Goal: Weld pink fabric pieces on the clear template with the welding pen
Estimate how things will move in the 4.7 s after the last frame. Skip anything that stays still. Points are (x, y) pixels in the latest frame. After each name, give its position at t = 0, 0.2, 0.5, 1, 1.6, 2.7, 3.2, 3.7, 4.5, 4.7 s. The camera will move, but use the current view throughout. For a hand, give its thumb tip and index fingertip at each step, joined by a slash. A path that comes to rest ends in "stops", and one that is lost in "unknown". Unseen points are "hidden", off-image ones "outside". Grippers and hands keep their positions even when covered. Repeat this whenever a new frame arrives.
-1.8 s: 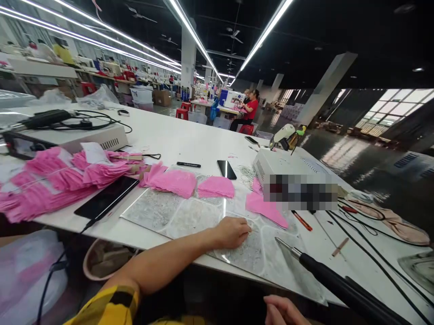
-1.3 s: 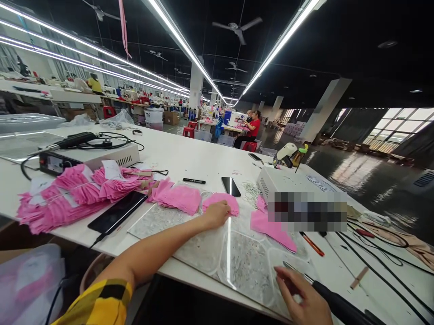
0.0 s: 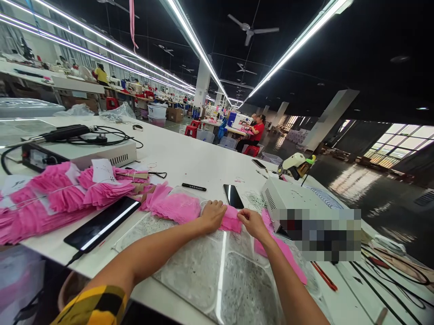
pink lace fabric piece: (231, 218) (225, 218) (207, 256) stops
pink lace fabric piece: hidden hidden hidden hidden hidden (215, 221) (218, 221) (224, 217) (259, 279) (260, 280)
left hand: (226, 218)/(225, 210) (216, 221)/(216, 215) (185, 253)/(186, 258) (213, 220)/(213, 215) (212, 220)/(213, 215) (211, 219)/(212, 216) (211, 219)/(210, 221) (225, 223)/(217, 217) (238, 287)/(241, 286) (244, 291)/(245, 289)
right hand: (234, 214)/(235, 210) (236, 225)/(236, 226) (224, 271)/(220, 277) (211, 218)/(213, 216) (213, 219)/(214, 217) (211, 216)/(212, 216) (216, 210)/(214, 209) (226, 202)/(223, 201) (280, 298)/(280, 298) (278, 290)/(274, 287)

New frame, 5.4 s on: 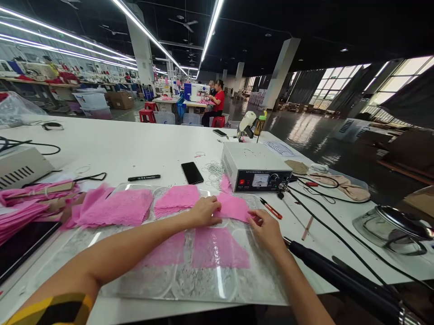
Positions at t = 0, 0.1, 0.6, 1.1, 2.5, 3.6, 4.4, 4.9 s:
plain pink fabric piece: hidden hidden (239, 210) (244, 213) (219, 247) (216, 258) stops
plain pink fabric piece: hidden hidden hidden hidden hidden (216, 243) (171, 261) (168, 263)
left hand: (222, 217)/(220, 210) (222, 215)/(221, 209) (235, 218)/(231, 210) (245, 216)/(239, 208) (209, 267)/(207, 260) (200, 249)/(204, 255) (150, 250)/(156, 238) (152, 248)/(163, 233)
right hand: (250, 218)/(248, 216) (248, 218)/(246, 218) (248, 216)/(248, 220) (250, 213)/(249, 217) (237, 260)/(236, 265) (220, 231)/(216, 232) (185, 242)/(189, 248) (174, 260)/(169, 248)

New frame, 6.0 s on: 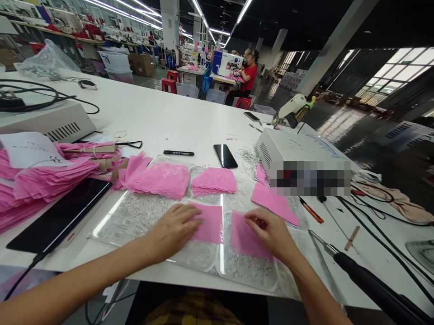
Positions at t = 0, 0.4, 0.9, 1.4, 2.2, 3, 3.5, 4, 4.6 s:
black welding pen: (370, 287) (370, 287) (370, 287) (370, 287) (370, 287) (370, 287) outside outside outside
plain pink fabric piece: (248, 237) (257, 237) stops
left hand: (197, 227)/(206, 224) (238, 249)/(253, 239) (252, 270)/(270, 248) (267, 280)/(278, 254) (282, 291)/(288, 259) (281, 289)/(292, 259) (283, 291)/(293, 261) (290, 294)/(292, 261) (286, 292)/(296, 261)
right hand: (247, 220)/(244, 222) (299, 267)/(289, 257) (299, 263)/(290, 252) (306, 270)/(300, 257) (308, 274)/(301, 262) unknown

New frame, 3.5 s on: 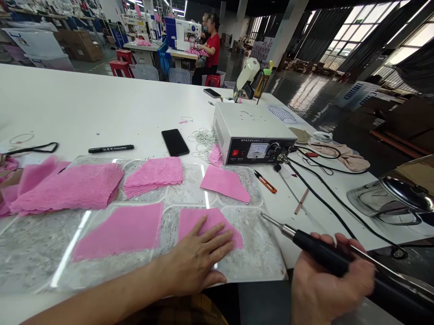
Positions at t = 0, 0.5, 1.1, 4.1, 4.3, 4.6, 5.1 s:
black welding pen: (346, 267) (337, 281) (335, 278) (211, 264) (213, 257) (213, 256) (206, 258)
left hand: (224, 282)/(236, 245) (228, 284)/(236, 246) (226, 282)/(238, 246) (125, 275)/(144, 249) (129, 280)/(145, 249) (134, 281)/(150, 249) (138, 281)/(151, 251)
right hand: (355, 259)/(349, 248) (341, 273)/(332, 264) (327, 269)/(322, 262) (198, 266)/(194, 252) (200, 263)/(196, 247) (199, 259)/(195, 245) (190, 256)/(188, 248)

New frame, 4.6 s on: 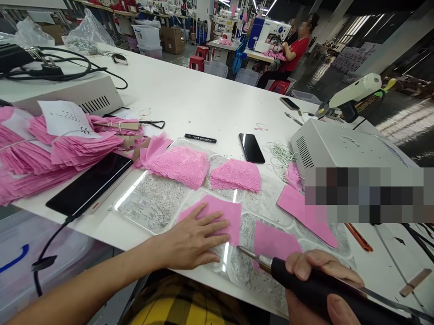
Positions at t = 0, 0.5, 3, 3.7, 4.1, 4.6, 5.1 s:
black welding pen: (329, 293) (330, 293) hidden (339, 294) (337, 292) (290, 277) (244, 263)
left hand: (220, 261)/(230, 239) (223, 264)/(233, 242) (226, 270)/(242, 241) (229, 275)/(243, 244) (229, 275)/(242, 243) (195, 230)/(213, 221) (170, 223)/(194, 224)

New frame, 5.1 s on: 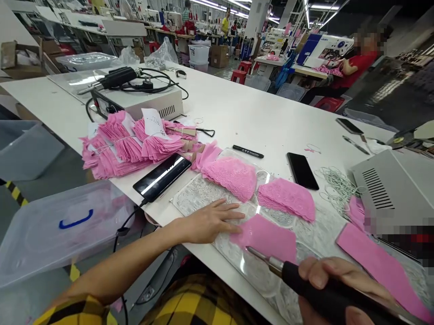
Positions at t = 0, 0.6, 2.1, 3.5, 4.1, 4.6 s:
black welding pen: (336, 300) (300, 270) (313, 261) (365, 256) (349, 251) (338, 249)
left hand: (218, 225)/(240, 234) (217, 224)/(234, 237) (217, 223)/(231, 235) (239, 241)/(248, 237) (228, 242)/(240, 241) (217, 247)/(235, 245)
right hand: (340, 292)/(333, 276) (306, 266)/(303, 256) (300, 248)/(300, 241) (325, 229)/(326, 224) (318, 229)/(320, 227) (313, 231)/(313, 228)

